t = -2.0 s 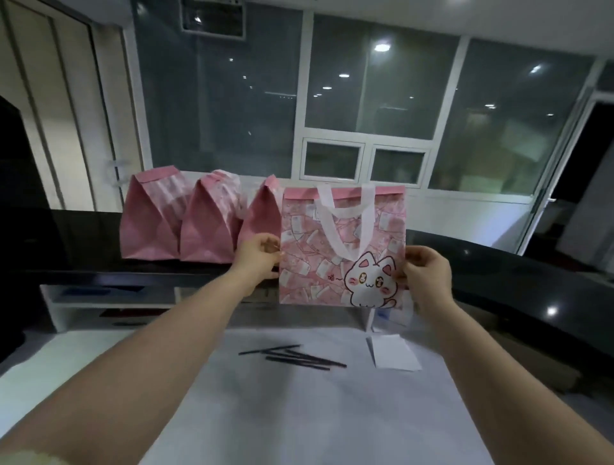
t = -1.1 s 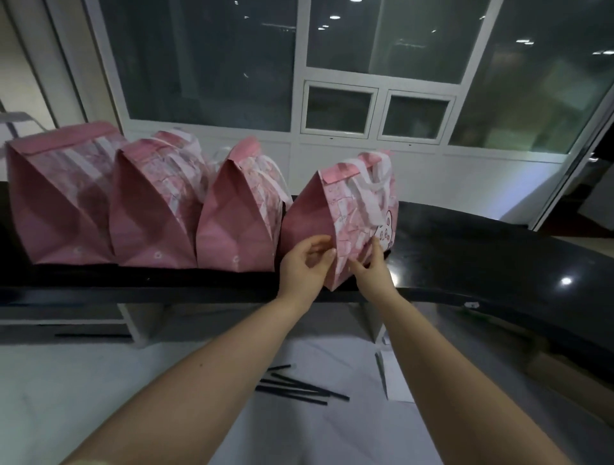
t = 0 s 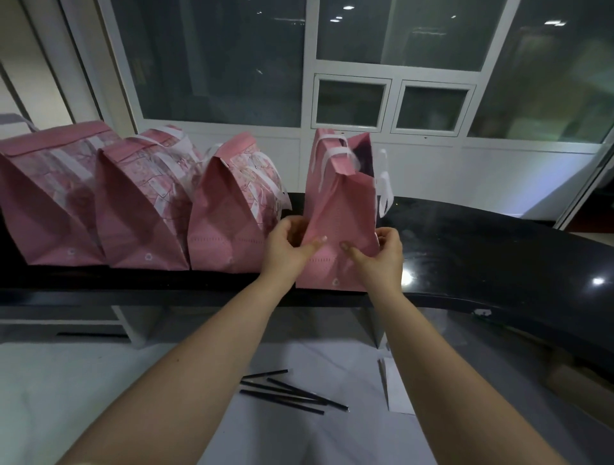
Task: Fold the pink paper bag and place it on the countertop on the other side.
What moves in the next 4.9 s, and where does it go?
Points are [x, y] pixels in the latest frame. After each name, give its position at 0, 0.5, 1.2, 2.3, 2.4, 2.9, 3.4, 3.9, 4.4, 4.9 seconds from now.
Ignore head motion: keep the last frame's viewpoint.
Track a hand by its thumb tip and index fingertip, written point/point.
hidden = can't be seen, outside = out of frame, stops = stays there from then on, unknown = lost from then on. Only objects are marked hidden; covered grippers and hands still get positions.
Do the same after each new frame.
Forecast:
pink cat-print bag with white handles: [341, 211] [339, 212] [330, 214] [330, 251] [327, 254] [410, 325] outside outside outside outside
left hand: [324, 237]/[310, 223] [321, 269]/[304, 249] [302, 258]/[290, 237] [270, 209]/[265, 202] [262, 216]/[256, 208] [307, 242]/[299, 236] [358, 437]/[355, 426] [367, 417]/[378, 410] [383, 402]/[405, 393] [384, 402]/[395, 394]
right hand: [341, 241]/[369, 234] [345, 260]/[367, 247] [349, 258]/[355, 253] [405, 176]/[406, 167] [407, 177]/[403, 173] [567, 283]/[559, 282] outside outside [495, 433]/[485, 425] [499, 379]/[509, 397]

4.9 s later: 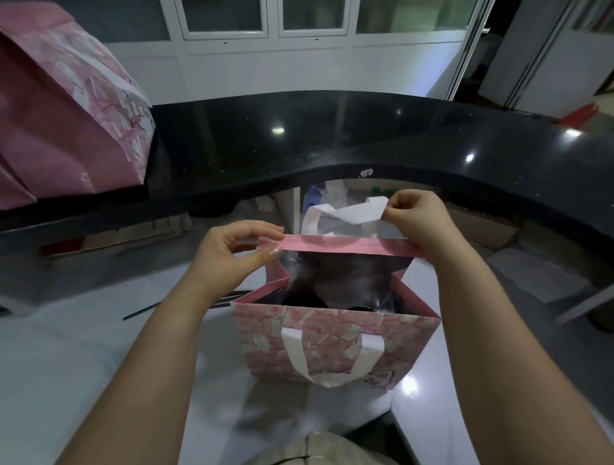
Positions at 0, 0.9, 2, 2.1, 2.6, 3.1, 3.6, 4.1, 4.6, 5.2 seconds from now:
pink cat-print bag with white handles: [334, 316] [337, 315] [335, 317] [333, 318] [331, 317] [331, 319] [323, 314] [323, 306] [320, 299] [321, 298]
left hand: [278, 250]/[283, 238] [290, 208]/[311, 212] [238, 329]/[260, 275] [254, 346]/[274, 283] [273, 290]/[277, 278] [279, 303]/[281, 290] [264, 298]/[265, 280] [272, 273]/[271, 260] [272, 262]/[258, 233] [279, 255]/[275, 232]
right hand: [372, 208]/[380, 218] [419, 197]/[395, 240] [435, 286]/[411, 286] [437, 316]/[396, 294] [404, 298]/[394, 288] [403, 299]/[391, 291] [393, 289]/[396, 291] [389, 267]/[390, 261] [383, 266]/[398, 238] [357, 262]/[352, 251]

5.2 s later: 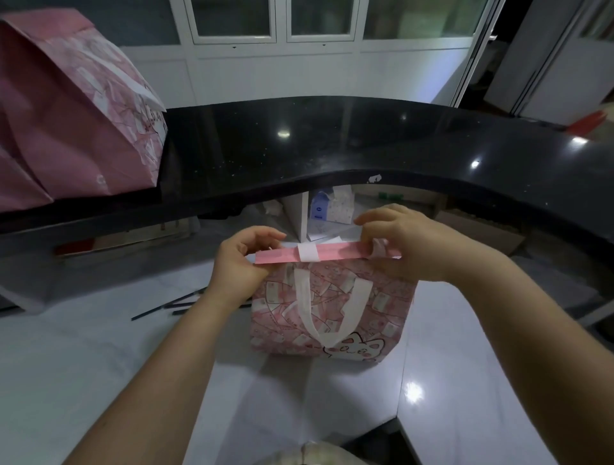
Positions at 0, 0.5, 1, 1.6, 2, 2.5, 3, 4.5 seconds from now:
left hand: [290, 259]/[286, 236] [284, 262]/[283, 239] [282, 257]/[278, 241] [273, 261]/[274, 250] [266, 266]/[268, 261] [278, 268]/[285, 250] [268, 265]/[270, 265] [333, 255]/[334, 255]
right hand: [366, 267]/[362, 256] [375, 201]/[374, 214] [411, 291]/[407, 279] [392, 264]/[396, 257] [392, 276]/[416, 255] [391, 271]/[392, 255] [395, 269]/[393, 270] [396, 266]/[387, 259]

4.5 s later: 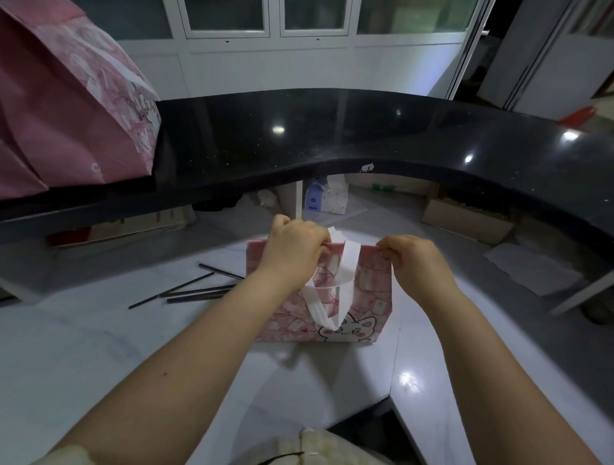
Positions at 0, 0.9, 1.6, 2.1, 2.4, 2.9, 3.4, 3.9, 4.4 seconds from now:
pink cat-print bag with white handles: [324, 293] [319, 293] [315, 292] [319, 281] [321, 281] [324, 275] [321, 177] [188, 47] [185, 79]
left hand: [326, 240]/[328, 240] [297, 245]/[297, 245] [278, 254]/[274, 243] [253, 239]/[260, 241] [266, 264]/[250, 233] [275, 318]/[253, 281] [258, 236]/[235, 201] [138, 125]/[114, 91] [179, 141]/[168, 110]
right hand: [387, 250]/[378, 244] [364, 246]/[359, 246] [384, 249]/[374, 243] [399, 243]/[389, 240] [388, 261]/[399, 236] [360, 323]/[379, 287] [367, 248]/[397, 207] [261, 112]/[280, 78] [216, 107]/[238, 89]

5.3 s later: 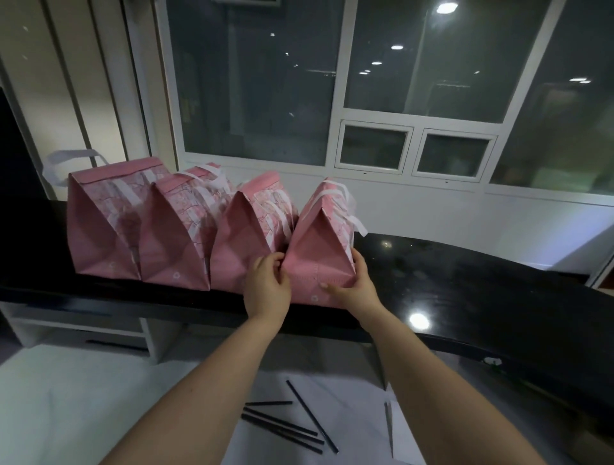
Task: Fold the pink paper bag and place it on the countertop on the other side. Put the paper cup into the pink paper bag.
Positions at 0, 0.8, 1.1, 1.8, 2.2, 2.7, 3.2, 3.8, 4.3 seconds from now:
pink cat-print bag with white handles: [321, 245] [290, 235] [290, 235] hidden hidden hidden hidden hidden hidden
left hand: [282, 270]/[284, 255] [432, 290]/[447, 255] unknown
right hand: [319, 284]/[346, 247] [496, 322]/[508, 270] unknown

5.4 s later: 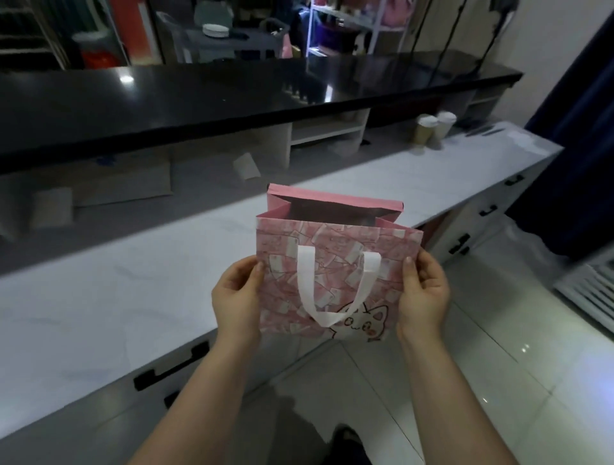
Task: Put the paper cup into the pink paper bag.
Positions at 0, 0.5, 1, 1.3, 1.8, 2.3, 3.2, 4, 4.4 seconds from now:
pink cat-print bag with white handles: [334, 267] [461, 245] [514, 218] [506, 177] [476, 130] [468, 135] stops
left hand: [259, 264]/[265, 258] [404, 231]/[409, 229] [470, 212]/[478, 208] [467, 174]/[472, 170] [446, 134]/[451, 127] [463, 149]/[465, 136] [507, 181]/[497, 172] [485, 144]/[476, 136] [468, 127]/[457, 119]
right hand: [406, 258]/[412, 246] [529, 249]/[541, 241] [564, 235]/[578, 225] [552, 187]/[560, 179] [513, 129]/[514, 125] [495, 136]/[497, 126] [517, 162]/[515, 150] [495, 135]/[488, 126] [458, 123]/[446, 106]

